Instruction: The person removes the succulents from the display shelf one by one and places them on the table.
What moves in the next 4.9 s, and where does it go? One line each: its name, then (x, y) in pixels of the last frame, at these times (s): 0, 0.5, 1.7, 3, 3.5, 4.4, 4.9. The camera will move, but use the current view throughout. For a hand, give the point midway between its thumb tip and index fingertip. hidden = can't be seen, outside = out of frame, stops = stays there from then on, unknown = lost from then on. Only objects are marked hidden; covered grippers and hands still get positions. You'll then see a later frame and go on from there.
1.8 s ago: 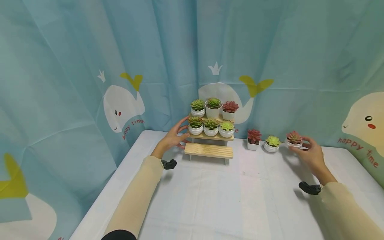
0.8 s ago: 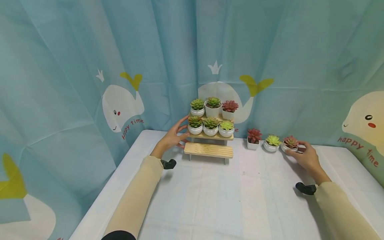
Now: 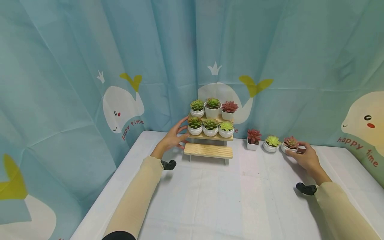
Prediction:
right hand: (294, 147) (295, 146) (303, 138) (278, 125) (260, 125) (233, 127) (228, 128)

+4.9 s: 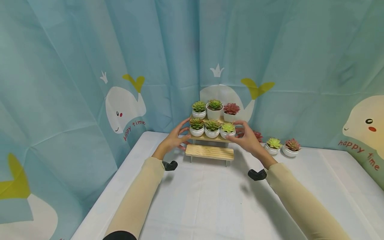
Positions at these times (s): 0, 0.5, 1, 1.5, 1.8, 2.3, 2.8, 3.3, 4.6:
light green succulent in round white pot: (228, 131) (228, 131) (228, 131) (228, 132) (230, 132) (239, 131) (247, 135) (256, 141) (258, 159)
right hand: (230, 130) (228, 131) (228, 131) (228, 132) (231, 131) (239, 132) (248, 136) (257, 141) (259, 157)

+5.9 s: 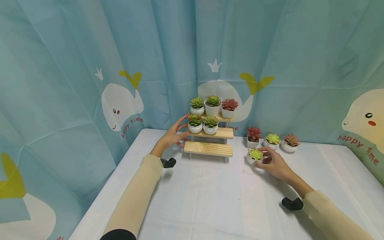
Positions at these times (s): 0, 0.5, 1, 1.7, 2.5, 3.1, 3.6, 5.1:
right hand: (256, 157) (256, 157) (256, 157) (259, 154) (265, 140) (261, 134) (249, 128) (215, 126)

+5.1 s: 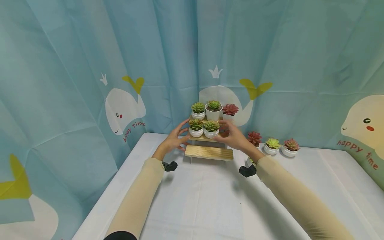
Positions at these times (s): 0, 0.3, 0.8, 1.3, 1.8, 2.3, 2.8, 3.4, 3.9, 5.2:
darker green succulent in round white pot: (211, 129) (211, 130) (211, 129) (211, 129) (211, 129) (213, 127) (217, 127) (229, 132) (247, 136) (281, 153)
right hand: (215, 129) (213, 130) (212, 130) (212, 130) (212, 130) (214, 128) (217, 127) (231, 132) (249, 137) (283, 154)

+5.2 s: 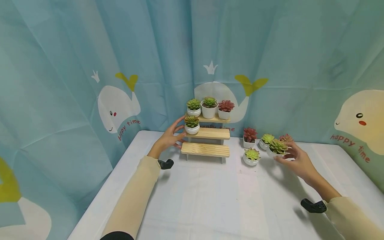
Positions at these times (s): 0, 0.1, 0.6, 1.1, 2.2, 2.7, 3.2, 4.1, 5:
darker green succulent in round white pot: (277, 149) (276, 151) (272, 156) stops
right hand: (279, 150) (277, 151) (274, 156) (275, 159) (274, 159) (275, 158) (278, 153) (287, 141) (261, 126)

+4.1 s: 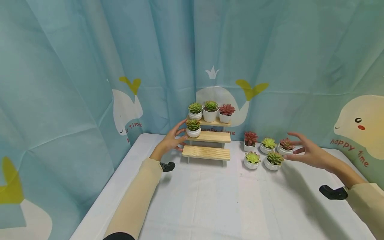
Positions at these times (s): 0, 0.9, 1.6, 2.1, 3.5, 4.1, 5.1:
right hand: (287, 144) (262, 129) (236, 124) (215, 125) (195, 129) stops

